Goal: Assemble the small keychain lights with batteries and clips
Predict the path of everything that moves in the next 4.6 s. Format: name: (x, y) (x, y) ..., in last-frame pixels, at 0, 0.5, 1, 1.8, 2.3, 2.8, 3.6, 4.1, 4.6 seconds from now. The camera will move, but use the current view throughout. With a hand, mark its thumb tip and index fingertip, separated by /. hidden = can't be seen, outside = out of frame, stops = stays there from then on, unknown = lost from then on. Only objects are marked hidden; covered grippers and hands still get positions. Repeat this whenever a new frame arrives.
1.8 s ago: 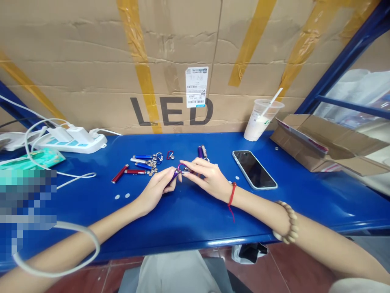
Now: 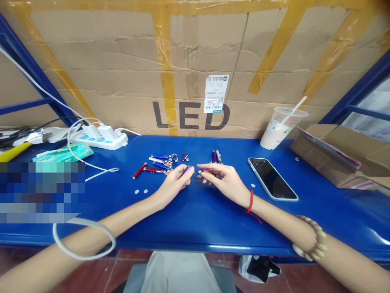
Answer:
left hand: (196, 167)/(190, 177) (200, 174)/(199, 182) (197, 166)/(190, 174) (197, 173)/(196, 174) (194, 170)/(193, 173) (194, 170)/(191, 179) (196, 174)/(193, 179) (197, 174)/(195, 177) (196, 172)/(194, 174)
right hand: (201, 174)/(196, 167) (199, 179)/(192, 174) (201, 178)/(197, 167) (201, 179)/(201, 182) (202, 180)/(195, 173) (202, 183)/(194, 171) (199, 183)/(196, 186) (203, 176)/(196, 173) (203, 171)/(197, 166)

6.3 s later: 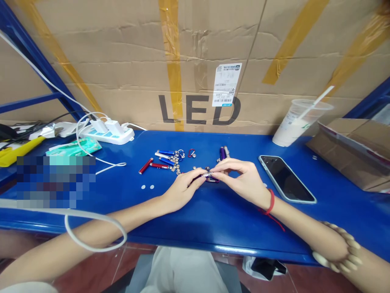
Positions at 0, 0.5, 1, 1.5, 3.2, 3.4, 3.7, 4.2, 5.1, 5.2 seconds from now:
purple keychain light body: (200, 177) (203, 186) (203, 188) (203, 187) (191, 168) (191, 170) (191, 173) (193, 173) (202, 176) (204, 180)
purple carabiner clip with end cap: (212, 179) (212, 179) (212, 179) (212, 179) (211, 179) (207, 181) (209, 180) (208, 180) (214, 164) (212, 168)
left hand: (205, 177)/(210, 180) (207, 188)/(211, 187) (207, 190)/(212, 189) (208, 188)/(214, 186) (197, 167)/(194, 177) unknown
right hand: (212, 174)/(210, 173) (214, 183)/(216, 188) (209, 191)/(219, 194) (209, 187)/(220, 194) (214, 183)/(212, 178) (212, 183)/(211, 183) (212, 184)/(211, 185) (206, 185)/(202, 180) (218, 172)/(210, 167) (217, 173)/(208, 167)

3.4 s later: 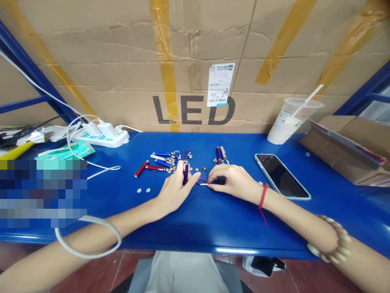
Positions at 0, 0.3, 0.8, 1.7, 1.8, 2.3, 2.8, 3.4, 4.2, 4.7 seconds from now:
purple keychain light body: (188, 172) (188, 174) (189, 174) (198, 177) (200, 182) (196, 178) (195, 179) (189, 176) (191, 184) (193, 177)
purple carabiner clip with end cap: (204, 181) (206, 181) (204, 182) (210, 165) (208, 169) (206, 172) (207, 173) (204, 169) (211, 177) (208, 176)
right hand: (209, 184)/(208, 184) (209, 185)/(208, 186) (203, 186)/(199, 181) (214, 173)/(206, 168) (213, 174)/(204, 168) (210, 179)/(202, 176) (212, 180)/(204, 176) (209, 177)/(202, 171) (207, 178)/(200, 177) (207, 173)/(201, 176)

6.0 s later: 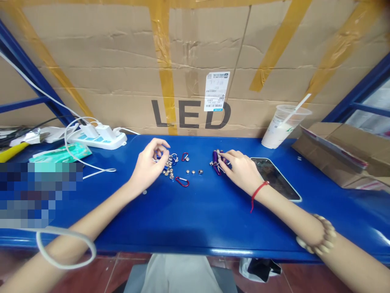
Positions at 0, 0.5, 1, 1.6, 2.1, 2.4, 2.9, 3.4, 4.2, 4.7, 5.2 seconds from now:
red keychain light body: (156, 168) (159, 167) (163, 165) (185, 183) (182, 191) (188, 190) (190, 186) (192, 187) (191, 187) (191, 185) (184, 175)
left hand: (169, 153)/(170, 150) (163, 171)/(161, 166) (176, 162)/(173, 161) (192, 186)/(187, 184) (193, 190)/(180, 193) (196, 193)/(189, 190) (197, 192)/(189, 188) (200, 194)/(191, 188) (200, 194)/(190, 188) (199, 189)/(194, 188) (188, 179)/(193, 179)
right hand: (220, 160)/(219, 157) (208, 174)/(203, 174) (207, 178)/(199, 169) (200, 180)/(195, 176) (200, 183)/(201, 181) (199, 180)/(198, 179) (200, 188)/(194, 187) (200, 189)/(197, 187) (200, 189)/(196, 187) (202, 188)/(199, 184) (204, 177)/(200, 175)

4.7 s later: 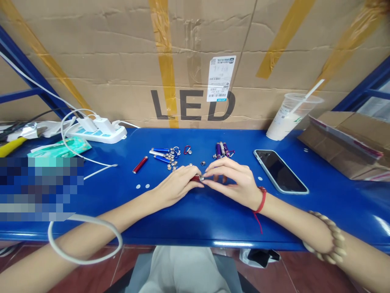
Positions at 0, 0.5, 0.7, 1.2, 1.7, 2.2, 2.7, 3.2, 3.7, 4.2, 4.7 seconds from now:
red keychain light body: (196, 178) (188, 168) (190, 166) (190, 171) (195, 176) (195, 177) (162, 138) (159, 171) (162, 174) (156, 164) (153, 166)
left hand: (203, 182)/(198, 181) (191, 172)/(197, 172) (191, 168)/(195, 165) (198, 174)/(197, 169) (202, 179)/(200, 173) (203, 182)/(200, 175) (166, 142)/(169, 137) (158, 176)/(165, 168) (165, 181)/(167, 171) (157, 167)/(164, 163) (154, 168)/(160, 171)
right hand: (207, 181)/(204, 177) (208, 170)/(204, 168) (206, 175)/(199, 170) (206, 172)/(203, 172) (207, 175)/(202, 173) (204, 181)/(201, 179) (192, 169)/(186, 164) (183, 162)/(185, 165) (174, 161)/(180, 162) (148, 155)/(152, 150) (135, 166)/(145, 164)

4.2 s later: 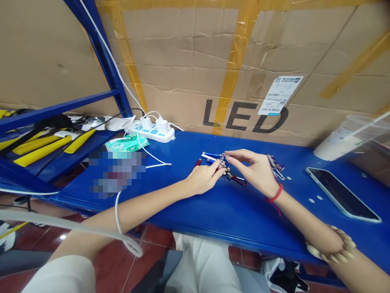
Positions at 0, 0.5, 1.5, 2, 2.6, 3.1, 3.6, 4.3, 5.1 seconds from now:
red keychain light body: (219, 167) (220, 169) (212, 170) (232, 181) (247, 167) stops
left hand: (225, 170)/(223, 167) (224, 171)/(225, 174) (221, 172)/(220, 171) (243, 182)/(238, 176) (258, 169)/(249, 168) (259, 172)/(251, 170) (260, 171)/(249, 168) (261, 171)/(249, 167) (258, 167)/(248, 166)
right hand: (227, 159)/(225, 154) (223, 167)/(225, 167) (225, 171)/(226, 172) (249, 182)/(254, 183) (268, 173)/(269, 171) (267, 178)/(267, 173) (268, 179)/(265, 170) (270, 179)/(265, 168) (269, 181)/(264, 165)

